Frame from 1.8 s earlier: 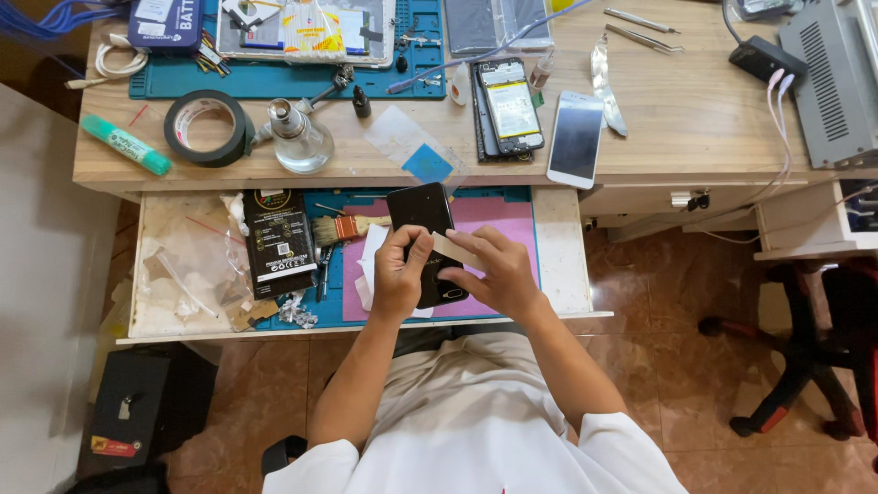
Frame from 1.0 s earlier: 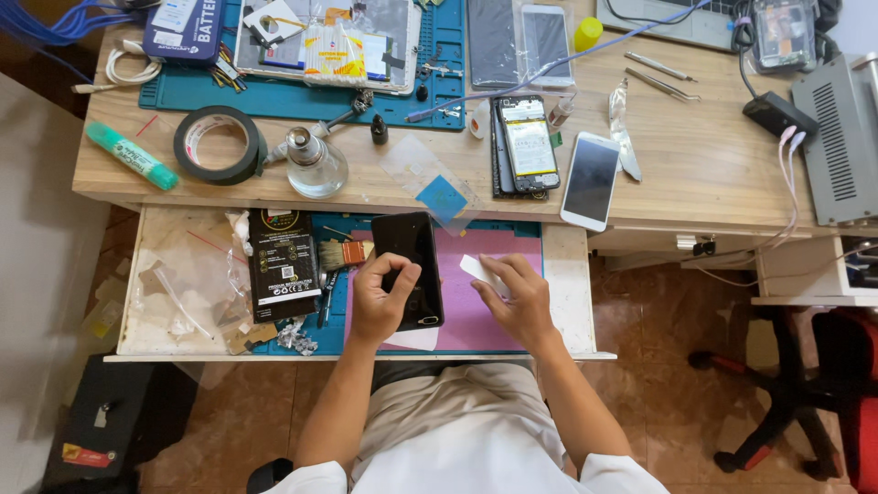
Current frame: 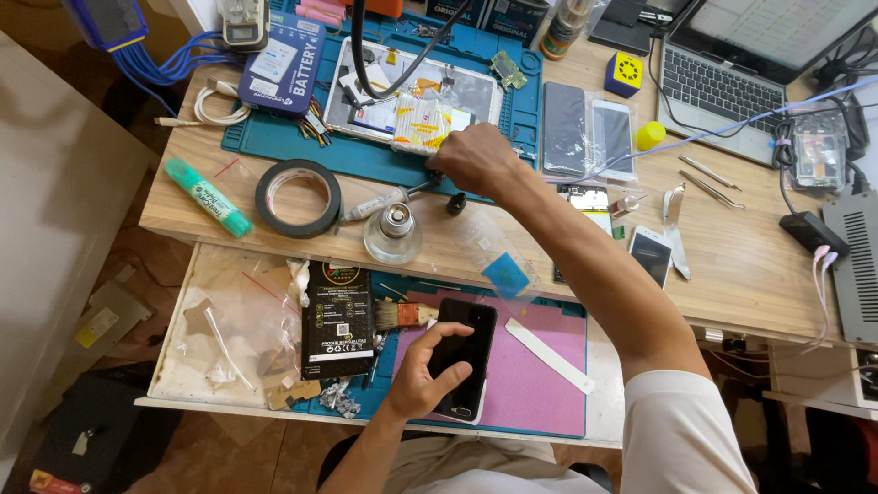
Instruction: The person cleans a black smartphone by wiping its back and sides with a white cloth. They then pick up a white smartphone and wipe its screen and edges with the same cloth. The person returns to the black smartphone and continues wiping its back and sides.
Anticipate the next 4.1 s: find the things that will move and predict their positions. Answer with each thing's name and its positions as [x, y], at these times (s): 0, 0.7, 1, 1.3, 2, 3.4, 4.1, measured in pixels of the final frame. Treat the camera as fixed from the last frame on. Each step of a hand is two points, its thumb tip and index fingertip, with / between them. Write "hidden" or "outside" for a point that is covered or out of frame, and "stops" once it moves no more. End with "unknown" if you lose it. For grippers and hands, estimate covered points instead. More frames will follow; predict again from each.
black smartphone: [462, 360] [463, 359] [462, 357] [461, 357] [457, 356] [513, 316] [495, 310]
yellow and white pack of cotton swabs: [423, 125] [423, 125] [425, 123] [425, 124] [424, 122] [445, 132] [445, 132]
left hand: [467, 363]/[470, 332] [469, 364]/[472, 334] [469, 362]/[472, 332] [465, 359]/[469, 332] [463, 356]/[466, 329] [528, 317]/[526, 315] [506, 300]/[484, 276]
right hand: [446, 163]/[438, 163] [462, 159]/[462, 164] [464, 155]/[469, 163] [470, 161]/[450, 162] [469, 154]/[454, 156] [547, 318]/[549, 314] [530, 318]/[537, 312]

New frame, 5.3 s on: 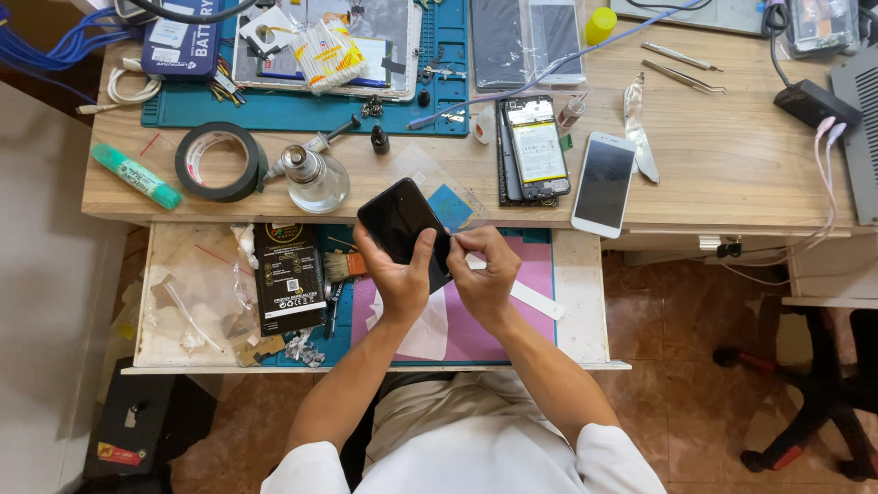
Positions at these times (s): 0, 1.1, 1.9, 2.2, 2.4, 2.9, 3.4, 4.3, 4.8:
thin white plastic strip: [523, 294] [523, 294] [523, 294] [523, 294] [523, 294] [523, 294] [525, 293] [498, 297] [493, 302]
small black pry blade: [451, 236] [450, 235] [452, 237] [452, 236] [452, 236] [449, 231] [447, 235] [458, 254] [461, 256]
left hand: [432, 230]/[375, 206] [430, 233]/[374, 207] [433, 234]/[375, 206] [433, 234]/[377, 204] [433, 236]/[379, 204] [424, 225]/[381, 190] [423, 229]/[386, 194] [434, 246]/[407, 200] [437, 243]/[410, 200]
right hand: [454, 236]/[457, 236] [456, 233]/[462, 228] [455, 233]/[461, 228] [454, 234]/[462, 229] [455, 233]/[461, 227] [495, 242]/[492, 234] [480, 279]/[482, 269] [460, 251]/[457, 246] [462, 257]/[460, 259]

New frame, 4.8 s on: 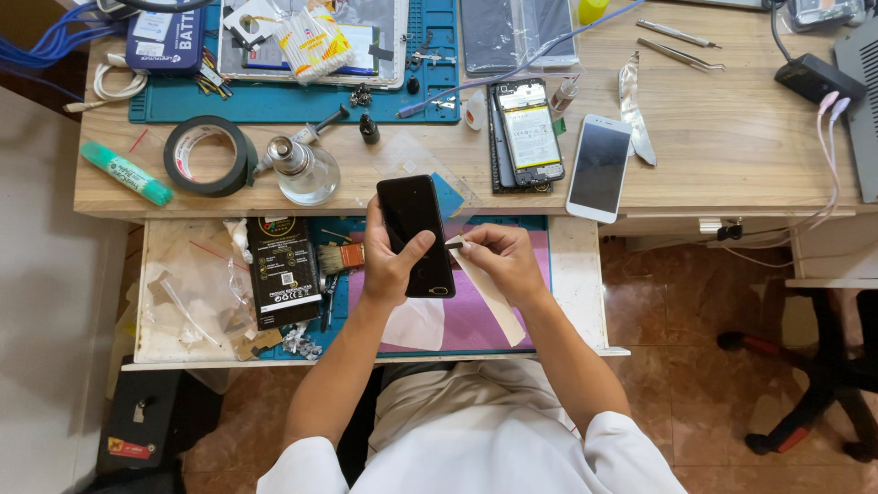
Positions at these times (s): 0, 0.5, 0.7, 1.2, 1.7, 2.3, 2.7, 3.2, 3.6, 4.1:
black smartphone: [416, 236] [416, 236] [420, 238] [422, 238] [420, 237] [423, 240] [403, 233] [415, 237] [423, 237] [438, 244]
thin white plastic strip: [488, 291] [492, 297] [501, 294] [507, 288] [492, 282] [495, 281] [476, 268] [469, 281] [487, 296] [480, 241]
left hand: [430, 233]/[401, 190] [432, 234]/[403, 192] [435, 235]/[407, 193] [439, 236]/[411, 190] [439, 237]/[409, 189] [449, 245]/[413, 194] [426, 238]/[392, 188] [440, 239]/[404, 190] [448, 239]/[409, 192] [464, 248]/[427, 201]
right hand: [456, 247]/[454, 248] [458, 249]/[460, 253] [459, 251]/[460, 255] [459, 253]/[459, 253] [454, 251]/[454, 238] [467, 239]/[461, 244] [479, 240]/[475, 234] [460, 247]/[456, 243] [459, 237]/[460, 248] [471, 224]/[468, 235]

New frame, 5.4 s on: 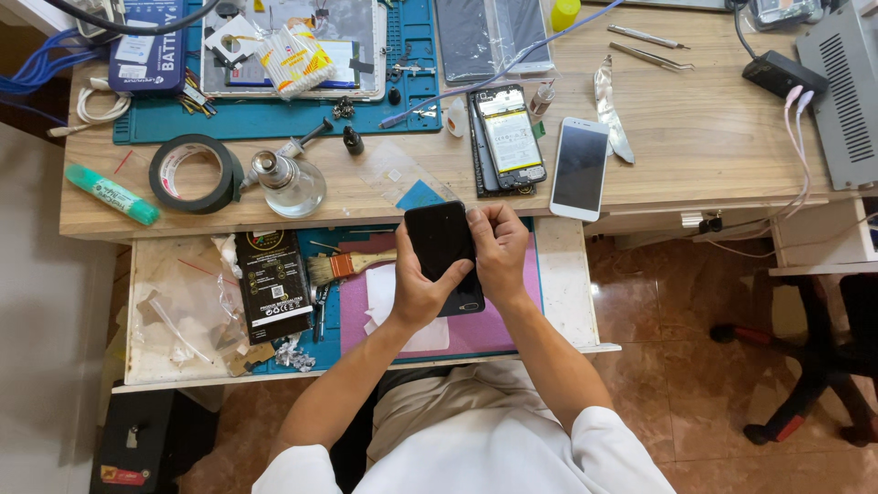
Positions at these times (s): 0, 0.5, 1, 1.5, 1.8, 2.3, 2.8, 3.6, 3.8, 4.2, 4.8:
black smartphone: [444, 258] [460, 269] [404, 237] stops
left hand: [466, 260]/[429, 214] [482, 274]/[447, 221] [421, 231]/[382, 197] [421, 230]/[374, 197] [421, 230]/[369, 200] [417, 231]/[365, 202] [425, 232]/[369, 207] stops
right hand: [474, 209]/[472, 222] [484, 191]/[482, 202] [444, 236]/[446, 240] [447, 234]/[448, 240] [443, 237]/[443, 245] stops

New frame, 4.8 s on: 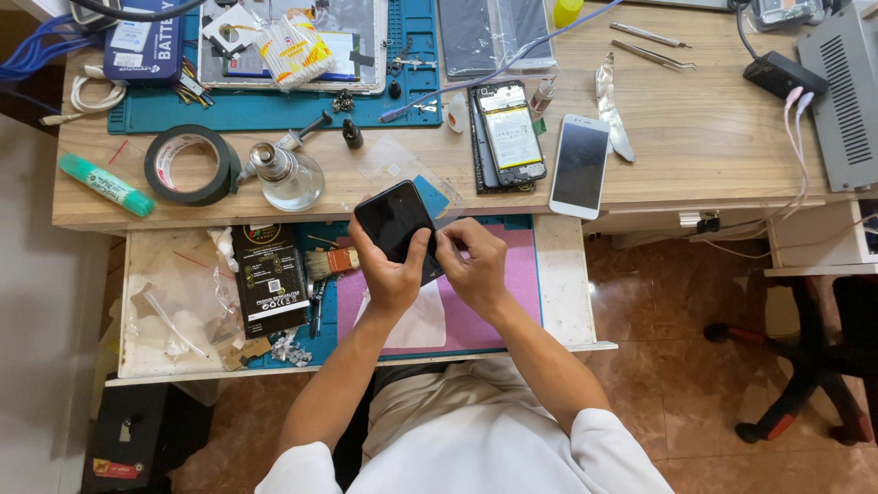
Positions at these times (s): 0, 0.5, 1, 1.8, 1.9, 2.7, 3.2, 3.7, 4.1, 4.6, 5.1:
black smartphone: [401, 235] [393, 231] [376, 226] [391, 234] [391, 234] [393, 235] [391, 237] [396, 239] [387, 234] [399, 240] [402, 243]
thin white plastic strip: hidden hidden [516, 290] [516, 290] [516, 290] [516, 290] [516, 290] [516, 290] [486, 276] [482, 283] [465, 284]
small black pry blade: hidden [452, 269] [453, 266] [427, 233] [428, 233] [431, 234] [429, 232] [434, 244] [431, 237] [440, 250] [441, 255]
left hand: [426, 228]/[369, 198] [413, 224]/[366, 190] [389, 219]/[346, 187] [411, 228]/[366, 194] [410, 229]/[365, 196] [413, 228]/[364, 197] [413, 231]/[362, 201] [416, 234]/[375, 194] [399, 227]/[362, 190] [419, 235]/[386, 189] [421, 239]/[390, 191]
right hand: [442, 232]/[440, 241] [446, 233]/[443, 234] [460, 276]/[457, 263] [430, 233]/[432, 230] [433, 233]/[434, 232] [435, 233]/[437, 238] [433, 234]/[433, 239] [435, 241]/[440, 245] [478, 271]/[477, 252] [467, 250]/[457, 245] [452, 259]/[445, 270]

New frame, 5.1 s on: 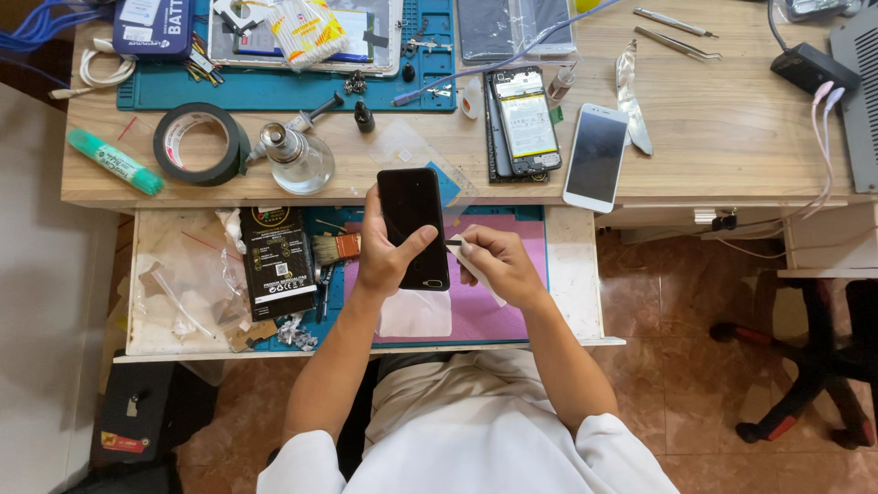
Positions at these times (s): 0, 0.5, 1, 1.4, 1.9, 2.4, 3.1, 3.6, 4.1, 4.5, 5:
black smartphone: [413, 229] [413, 227] [418, 230] [424, 236] [443, 244] [447, 247] [446, 243] [443, 247] [439, 251] [436, 258] [427, 266]
thin white plastic strip: [479, 272] [471, 260] [479, 274] [496, 279] [499, 264] [491, 214] [488, 216] [484, 212] [479, 215] [511, 275] [508, 280]
small black pry blade: [453, 243] [453, 239] [458, 241] [464, 248] [478, 252] [477, 257] [473, 254] [472, 257] [467, 261] hidden hidden
left hand: [433, 226]/[402, 176] [434, 228]/[403, 179] [437, 231]/[405, 185] [451, 241]/[422, 187] [465, 249]/[439, 194] [466, 250]/[444, 197] [469, 250]/[436, 201] [475, 253]/[435, 184] [469, 260]/[433, 186] [461, 275]/[448, 202] [452, 285]/[451, 214]
right hand: [463, 248]/[455, 258] [457, 249]/[452, 235] [456, 251]/[451, 241] [479, 243]/[459, 241] [482, 220]/[478, 231] [486, 207]/[481, 218] [481, 210]/[478, 217] [485, 213]/[480, 225] [476, 215]/[475, 227] [481, 234]/[479, 244] [476, 246]/[473, 254]

